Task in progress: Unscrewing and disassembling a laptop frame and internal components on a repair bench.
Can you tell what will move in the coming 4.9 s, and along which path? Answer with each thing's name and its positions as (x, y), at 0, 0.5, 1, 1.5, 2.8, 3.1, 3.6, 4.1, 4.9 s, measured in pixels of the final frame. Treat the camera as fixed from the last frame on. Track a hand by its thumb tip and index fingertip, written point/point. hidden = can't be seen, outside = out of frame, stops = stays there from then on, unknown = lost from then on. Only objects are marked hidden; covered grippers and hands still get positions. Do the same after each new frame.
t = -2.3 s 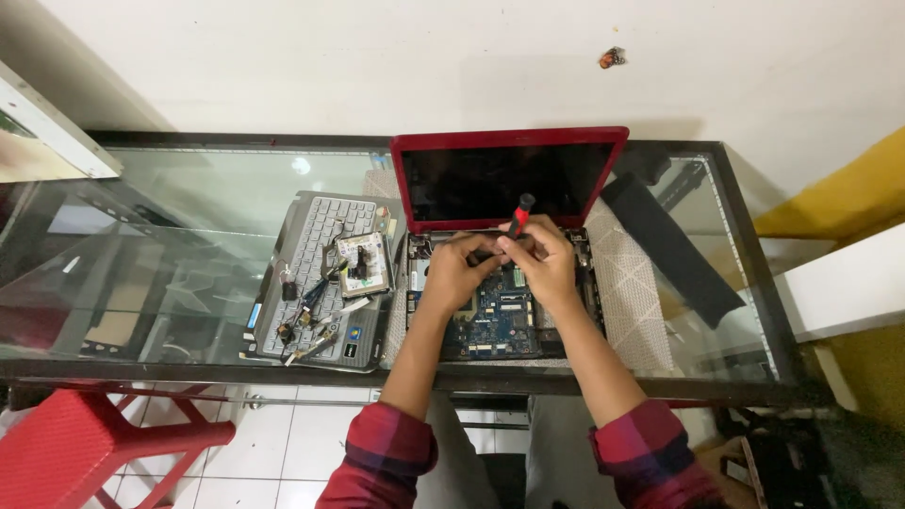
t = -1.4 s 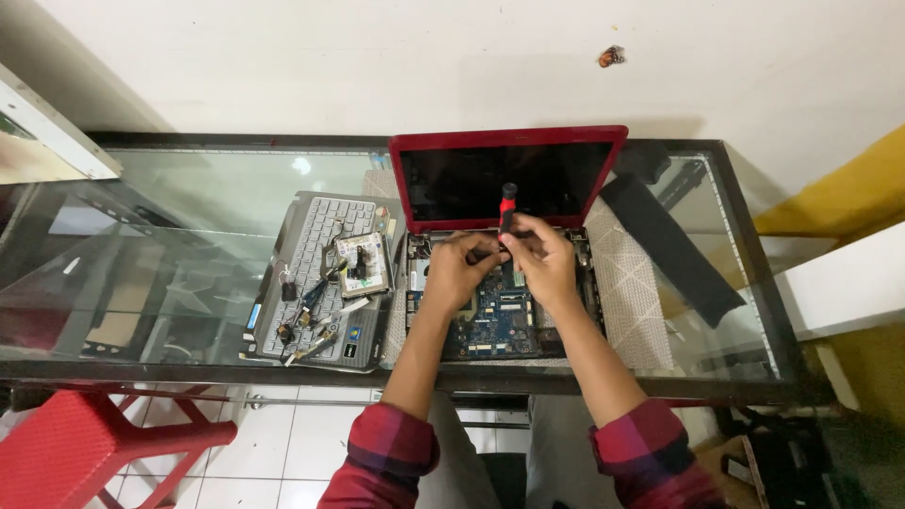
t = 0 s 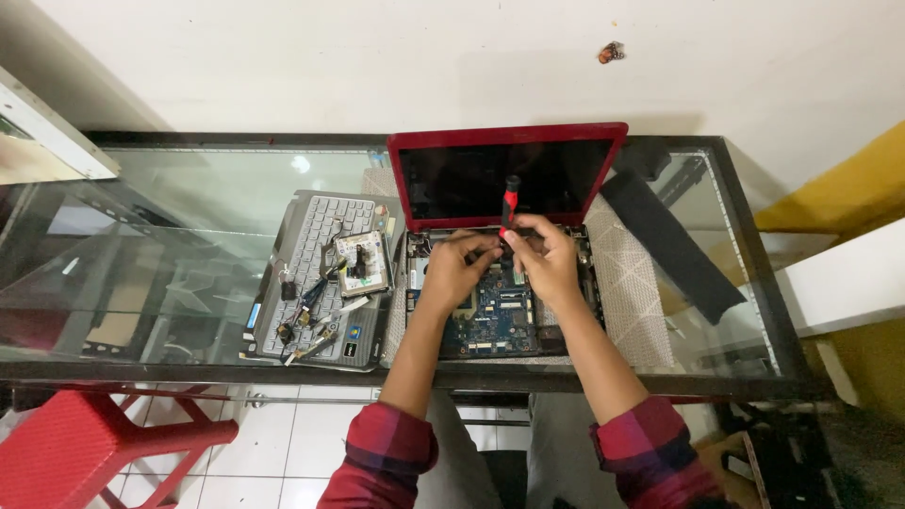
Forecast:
red and black screwdriver: (509, 212) (507, 213) (512, 211) (514, 217) (529, 210) (536, 211) (542, 210) stops
right hand: (506, 232)/(509, 220) (505, 232)/(502, 219) (510, 232)/(509, 220) (500, 237)/(506, 221) (513, 227)/(522, 216) (516, 223)/(528, 222) (522, 219)/(536, 218) stops

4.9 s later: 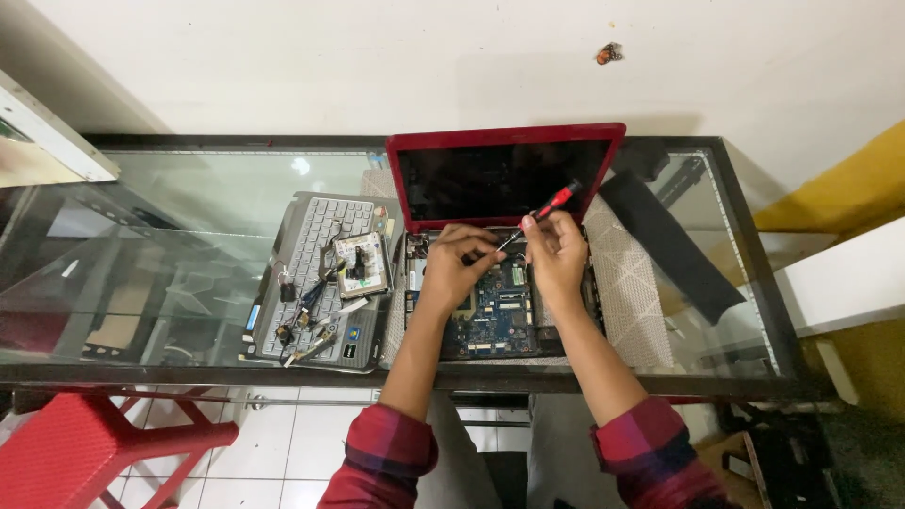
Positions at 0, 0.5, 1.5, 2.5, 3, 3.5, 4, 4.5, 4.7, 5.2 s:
red and black screwdriver: (544, 212) (538, 212) (529, 212) (508, 217) (518, 210) (530, 209) (516, 221) (507, 229) (505, 221) (520, 217)
right hand: (526, 220)/(531, 217) (522, 225)/(528, 219) (514, 227)/(519, 218) (502, 234)/(504, 226) (509, 229)/(514, 214) (518, 224)/(527, 214) (503, 236)/(501, 221) (495, 243)/(498, 226) (501, 237)/(505, 223) (514, 231)/(516, 214)

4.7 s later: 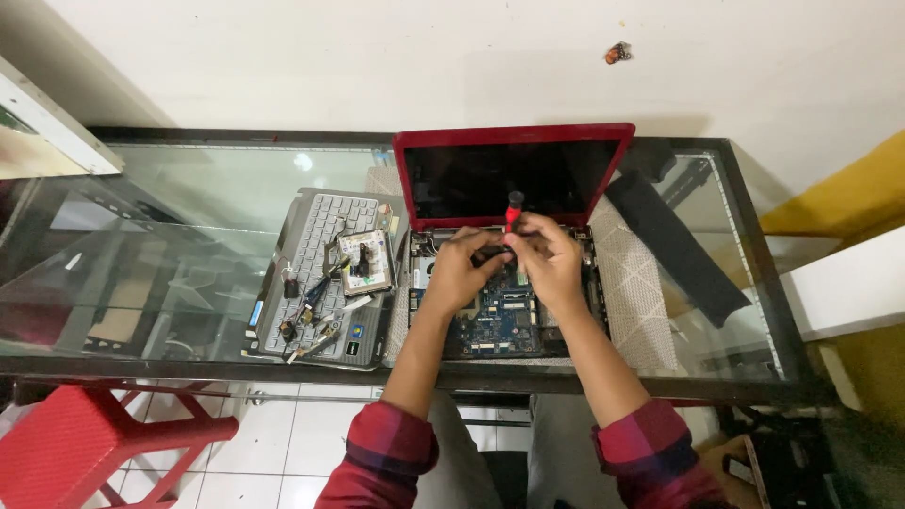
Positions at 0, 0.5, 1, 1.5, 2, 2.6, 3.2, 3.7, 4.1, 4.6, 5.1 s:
red and black screwdriver: (512, 219) (527, 216) (551, 211) (518, 223) (517, 222) (513, 221) (490, 221) (502, 217) stops
left hand: (509, 257)/(505, 242) (510, 254)/(513, 238) (479, 228)/(489, 218) (476, 226)/(486, 221) (497, 241)/(496, 226) (491, 251)/(495, 226) (499, 255)/(486, 222) (500, 252)/(490, 231) stops
right hand: (508, 236)/(512, 221) (521, 230)/(523, 212) (547, 216)/(549, 204) (512, 233)/(514, 215) (513, 232)/(511, 214) (508, 233)/(505, 212) (488, 239)/(483, 226) (493, 231)/(500, 218) stops

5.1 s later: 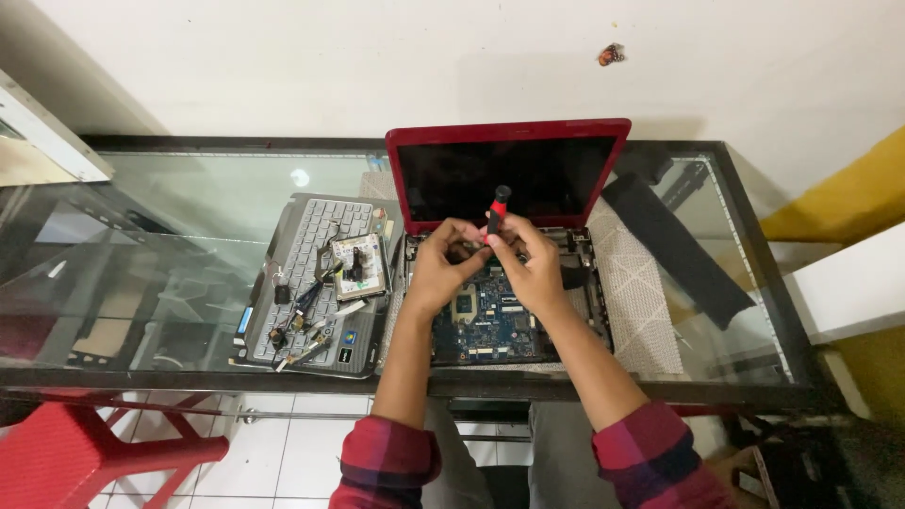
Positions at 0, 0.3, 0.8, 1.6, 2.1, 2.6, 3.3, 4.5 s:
left hand: (490, 254)/(480, 238) (491, 258)/(479, 236) (491, 254)/(481, 235) (492, 255)/(482, 237) (492, 253)/(479, 232) (490, 252)/(479, 235) (493, 253)/(487, 233) (457, 235)/(468, 223)
right hand: (488, 234)/(488, 216) (482, 239)/(485, 221) (478, 241)/(486, 215) (481, 239)/(486, 226) (481, 237)/(487, 221) (483, 234)/(489, 219) (490, 233)/(492, 221) (503, 221)/(504, 210)

